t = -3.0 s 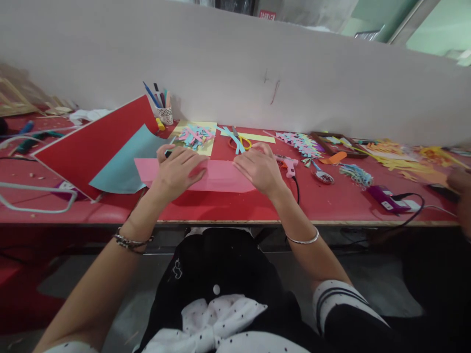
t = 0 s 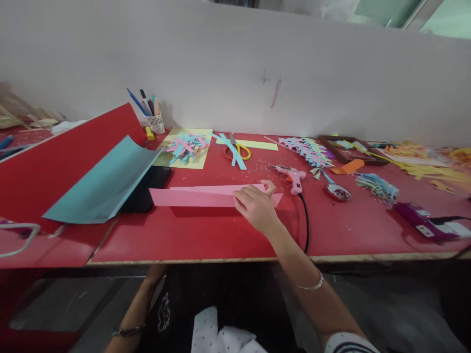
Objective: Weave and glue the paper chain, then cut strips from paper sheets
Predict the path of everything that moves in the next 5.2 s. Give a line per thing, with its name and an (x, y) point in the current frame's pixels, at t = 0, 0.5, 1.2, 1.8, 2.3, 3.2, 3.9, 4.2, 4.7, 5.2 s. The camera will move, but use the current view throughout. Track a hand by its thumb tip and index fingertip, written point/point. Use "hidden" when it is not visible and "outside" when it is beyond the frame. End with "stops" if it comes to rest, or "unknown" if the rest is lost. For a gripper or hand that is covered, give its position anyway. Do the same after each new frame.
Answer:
pink paper sheet: (212, 196) (215, 205) (213, 210) (222, 208) (215, 212) (208, 209) (227, 207) (228, 207) (217, 205) (217, 204)
right hand: (238, 195)/(234, 201) (231, 226)/(229, 228) (227, 214)/(227, 221) (240, 210)/(239, 218) (238, 212)/(237, 219) (232, 224)/(237, 233) (244, 231)/(244, 215) (242, 224)/(238, 215) (237, 230)/(236, 232) (232, 219)/(237, 225)

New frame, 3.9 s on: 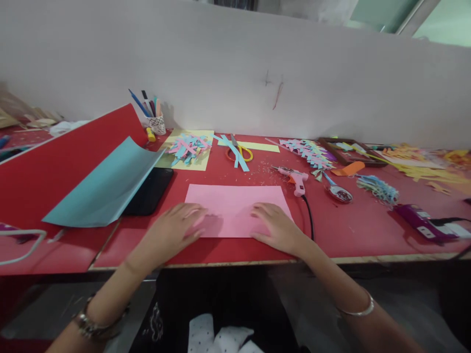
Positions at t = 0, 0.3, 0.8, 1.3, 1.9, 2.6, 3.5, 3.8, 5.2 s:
pink paper sheet: (232, 210) (232, 209) (222, 207) stops
left hand: (202, 227)/(205, 212) (208, 226)/(211, 217) (195, 241)/(204, 240) (197, 231)/(193, 238) (195, 231)/(188, 241) (194, 227)/(189, 238) (204, 272)/(211, 233) (188, 277)/(198, 236) (236, 276)/(245, 231)
right hand: (249, 234)/(249, 217) (247, 227)/(243, 218) (243, 233)/(241, 235) (237, 222)/(242, 227) (224, 229)/(232, 231) (225, 225)/(233, 231) (226, 226)/(233, 231) (227, 226)/(236, 231) (270, 212)/(280, 221)

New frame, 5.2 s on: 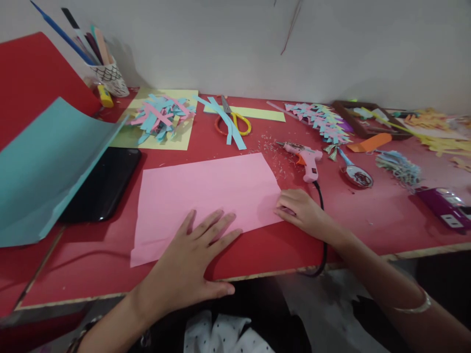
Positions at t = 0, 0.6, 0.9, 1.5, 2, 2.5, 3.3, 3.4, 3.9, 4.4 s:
pink paper sheet: (208, 202) (206, 200) (205, 201) (204, 201) (206, 200) (207, 199) (208, 198) (208, 199) (214, 197) (219, 190)
left hand: (230, 289)/(241, 232) (202, 297)/(218, 239) (203, 297)/(218, 239) (203, 295)/(218, 239) (201, 292)/(218, 241) (202, 291)/(219, 240) (187, 286)/(205, 242) (168, 292)/(188, 249) (150, 273)/(141, 257) (203, 230)/(199, 231)
right hand: (273, 207)/(285, 216) (275, 208)/(280, 214) (249, 219)/(245, 209) (248, 226)/(248, 210) (283, 216)/(281, 203) (240, 262)/(230, 230) (278, 244)/(274, 213) (277, 244)/(274, 213) (248, 237)/(246, 211) (210, 229)/(213, 229)

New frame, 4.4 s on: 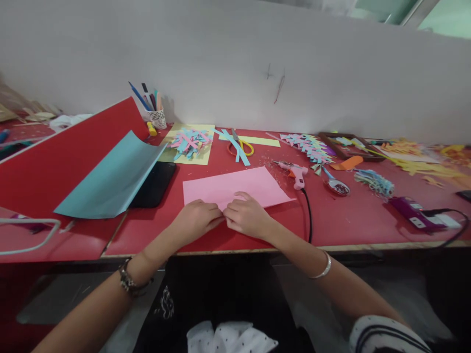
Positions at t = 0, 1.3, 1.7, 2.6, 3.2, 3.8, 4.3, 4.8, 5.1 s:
pink paper sheet: (232, 190) (213, 195) (232, 202) (230, 201) (218, 199) (225, 203) (230, 201) (231, 196) (222, 201)
left hand: (220, 218)/(216, 220) (210, 212)/(210, 217) (203, 201)/(198, 211) (221, 210)/(217, 217) (197, 216)/(202, 220) (223, 209)/(216, 217) (136, 201)/(137, 214) (226, 216)/(222, 222) (217, 213)/(214, 218)
right hand: (225, 216)/(226, 218) (224, 210)/(228, 215) (244, 204)/(249, 211) (234, 207)/(234, 212) (274, 205)/(269, 204) (234, 213)/(240, 217) (265, 209)/(263, 214) (235, 216)/(236, 220) (248, 209)/(250, 217)

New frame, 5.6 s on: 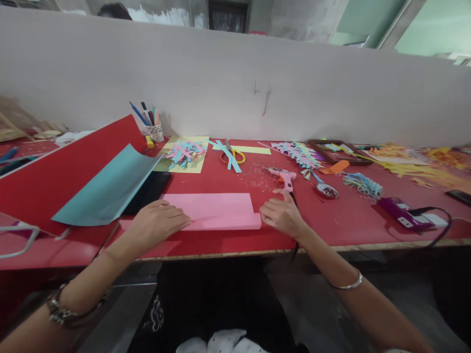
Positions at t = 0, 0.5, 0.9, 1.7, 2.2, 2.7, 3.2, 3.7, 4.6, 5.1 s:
pink paper sheet: (210, 212) (215, 208) (214, 217) (208, 202) (237, 189) (232, 224) (228, 228) (225, 230) (228, 232) (228, 233)
left hand: (183, 215)/(188, 224) (211, 215)/(211, 217) (194, 203)/(186, 214) (155, 197)/(168, 198) (183, 160)/(184, 141) (187, 173)/(184, 185) (182, 208)/(180, 206) (184, 214)/(180, 204) (190, 208)/(183, 195) (189, 208)/(184, 195)
right hand: (264, 207)/(266, 217) (227, 214)/(229, 220) (236, 209)/(241, 219) (248, 195)/(239, 206) (246, 150)/(247, 156) (225, 171)/(214, 175) (216, 201)/(213, 195) (184, 193)/(190, 196) (184, 189)/(192, 193) (191, 186)/(197, 190)

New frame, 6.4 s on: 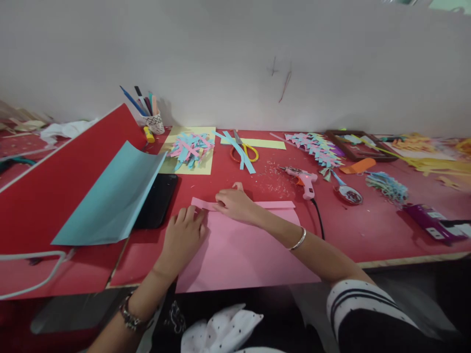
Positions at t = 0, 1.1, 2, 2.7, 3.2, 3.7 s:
pink paper sheet: (246, 247) (236, 249) (234, 250) (231, 251) (228, 252) (225, 252)
left hand: (201, 222)/(204, 211) (197, 225)/(200, 209) (195, 226)/(196, 210) (191, 228)/(192, 211) (185, 230)/(187, 214) (183, 231)/(183, 214)
right hand: (212, 205)/(221, 209) (218, 204)/(226, 205) (225, 201)/(233, 201) (234, 191)/(243, 200) (237, 200)/(245, 209) (240, 194)/(250, 200)

